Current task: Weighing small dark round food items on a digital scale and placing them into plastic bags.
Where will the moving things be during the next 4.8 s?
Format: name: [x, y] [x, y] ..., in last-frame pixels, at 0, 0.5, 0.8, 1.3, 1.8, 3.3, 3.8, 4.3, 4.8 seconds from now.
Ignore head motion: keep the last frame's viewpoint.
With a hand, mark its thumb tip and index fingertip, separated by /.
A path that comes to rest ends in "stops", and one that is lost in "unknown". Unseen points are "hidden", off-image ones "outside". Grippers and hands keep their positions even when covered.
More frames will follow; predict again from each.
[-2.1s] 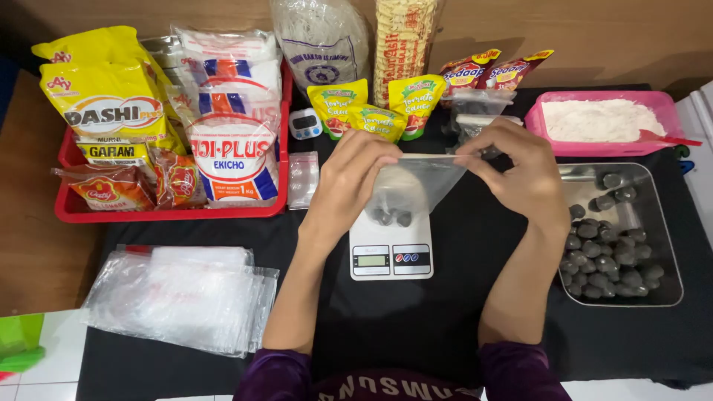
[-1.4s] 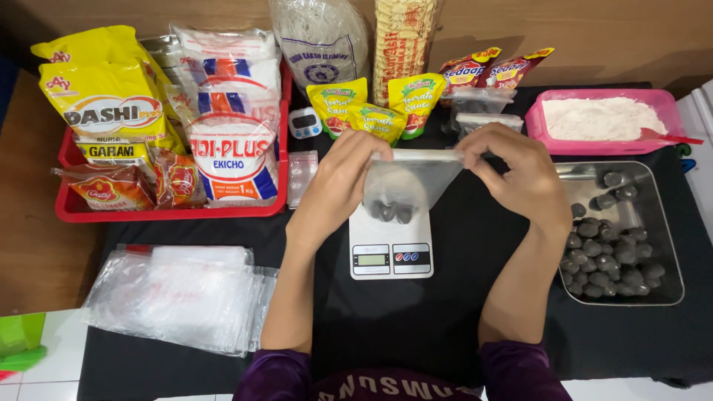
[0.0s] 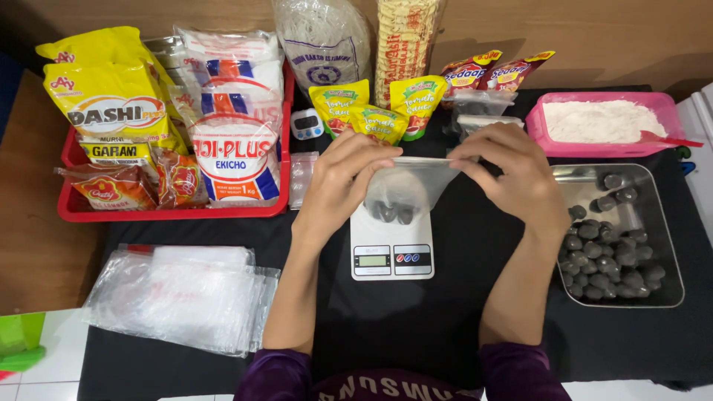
left hand: [392, 156]/[405, 154] [394, 152]/[397, 157] [389, 154]/[388, 158] [377, 157]/[383, 165] [392, 157]/[392, 148] [387, 160]/[389, 168] [390, 164]/[396, 149] [391, 164]/[396, 160] [390, 168]/[389, 168]
right hand: [455, 158]/[455, 156] [468, 150]/[471, 152] [473, 146]/[471, 150] [469, 162]/[470, 168] [464, 165]/[463, 162] [465, 162]/[464, 167] [458, 165]/[457, 154] [415, 165]/[418, 165] [457, 166]/[458, 160]

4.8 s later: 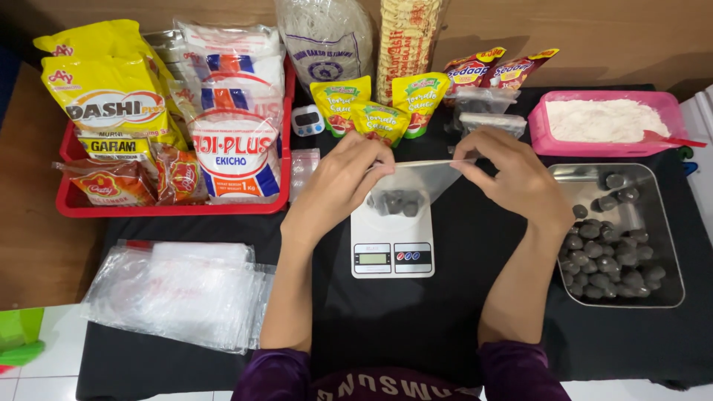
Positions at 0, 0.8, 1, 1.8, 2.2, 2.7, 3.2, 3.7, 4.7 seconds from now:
left hand: [391, 168]/[389, 168] [389, 163]/[394, 158] [392, 169]/[389, 167] [390, 168]/[386, 174] [380, 176]/[380, 175] [379, 188]/[381, 185] [391, 184]/[386, 181] [391, 185]/[383, 185] [389, 190]/[382, 185]
right hand: [458, 165]/[458, 160] [454, 170]/[454, 164] [442, 169]/[443, 164] [458, 169]/[460, 168] [458, 178]/[461, 177] [449, 190]/[460, 181] [423, 182]/[432, 178] [441, 185]/[454, 181] [440, 185]/[452, 183]

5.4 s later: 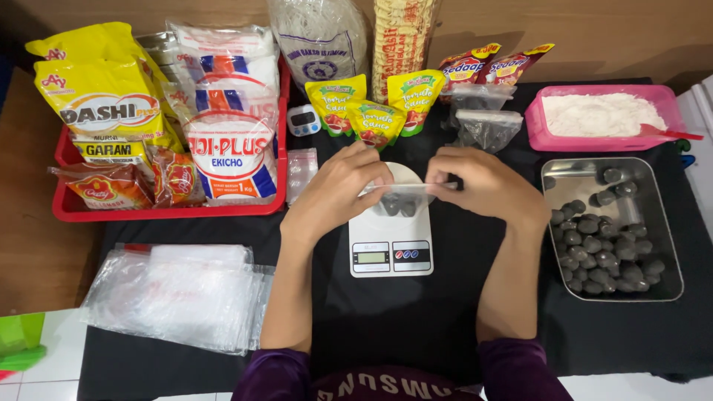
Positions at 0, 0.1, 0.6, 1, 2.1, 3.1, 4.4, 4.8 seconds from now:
right hand: [433, 187]/[442, 186] [443, 186]/[451, 185] [448, 193]/[448, 187] [446, 189]/[449, 186] [450, 184]/[450, 181] [399, 199]/[408, 190] [445, 190]/[445, 190] [413, 199]/[415, 190]

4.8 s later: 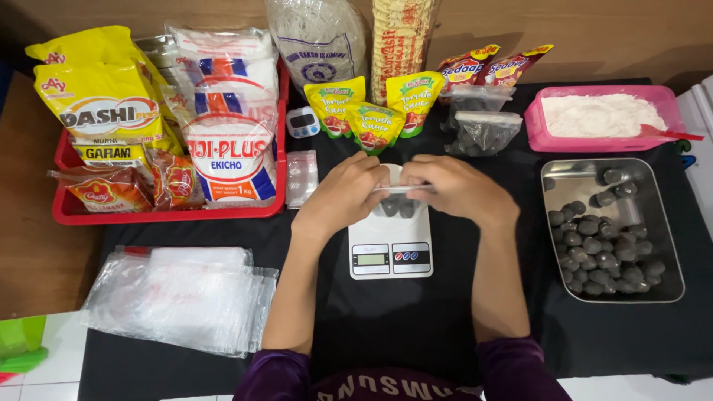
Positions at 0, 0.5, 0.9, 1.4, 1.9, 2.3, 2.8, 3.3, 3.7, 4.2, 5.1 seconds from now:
left hand: [385, 195]/[377, 189] [384, 196]/[376, 192] [378, 197]/[377, 192] [376, 196]/[378, 192] [381, 202]/[368, 186] [373, 198]/[367, 192] [378, 203]/[375, 188] [378, 200]/[373, 196] [380, 182]/[384, 200] [393, 210]/[379, 199] [385, 200]/[384, 198]
right hand: [412, 199]/[414, 190] [417, 193]/[432, 195] [440, 190]/[443, 190] [437, 203]/[443, 201] [436, 199]/[430, 194] [429, 201]/[437, 196] [403, 195]/[403, 192] [426, 190]/[431, 194] [434, 202]/[438, 199] [432, 202]/[430, 189] [408, 200]/[408, 194]

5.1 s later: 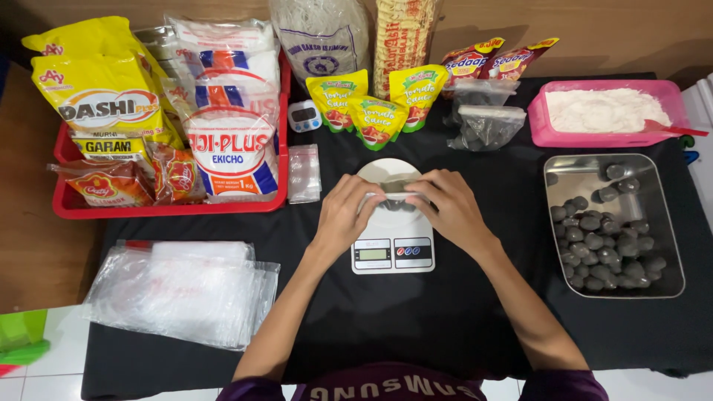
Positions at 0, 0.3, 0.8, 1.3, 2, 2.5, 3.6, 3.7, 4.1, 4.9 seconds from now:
clear plastic bag of dark round food items: [397, 196] [396, 198] [399, 201] [396, 218] [401, 207] [410, 212] [487, 149] stops
left hand: [385, 195]/[383, 194] [384, 196]/[383, 194] [393, 188]/[387, 196] [398, 186]/[396, 197] [389, 195]/[392, 196] [400, 203]/[397, 201] [338, 188]/[332, 168] [340, 190]/[334, 169] [341, 191]/[336, 173] [351, 199]/[341, 166]
right hand: [407, 196]/[407, 190] [407, 192]/[406, 190] [409, 190]/[414, 196] [418, 202]/[397, 210] [413, 191]/[412, 199] [424, 191]/[419, 196] [503, 135]/[503, 132] [503, 135]/[500, 133] [499, 135]/[502, 134] [467, 174]/[476, 145]

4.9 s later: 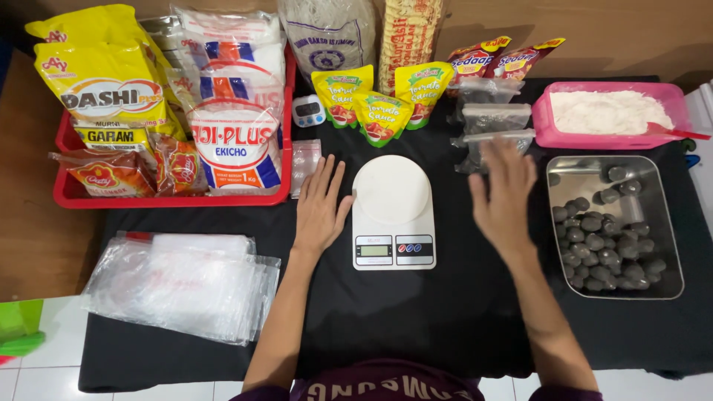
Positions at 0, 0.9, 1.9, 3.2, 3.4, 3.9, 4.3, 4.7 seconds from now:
empty clear plastic bag: hidden hidden hidden [181, 265] [191, 264] [191, 266] [186, 269] [85, 254]
left hand: [353, 195]/[344, 162] [348, 196]/[347, 169] [352, 209]/[349, 178] [263, 281]/[251, 266] [229, 287]/[233, 263] [228, 281]/[221, 270] [184, 274]/[189, 263] [12, 234]/[38, 247]
right hand: [470, 172]/[479, 143] [436, 198]/[435, 171] [435, 198]/[435, 171] stops

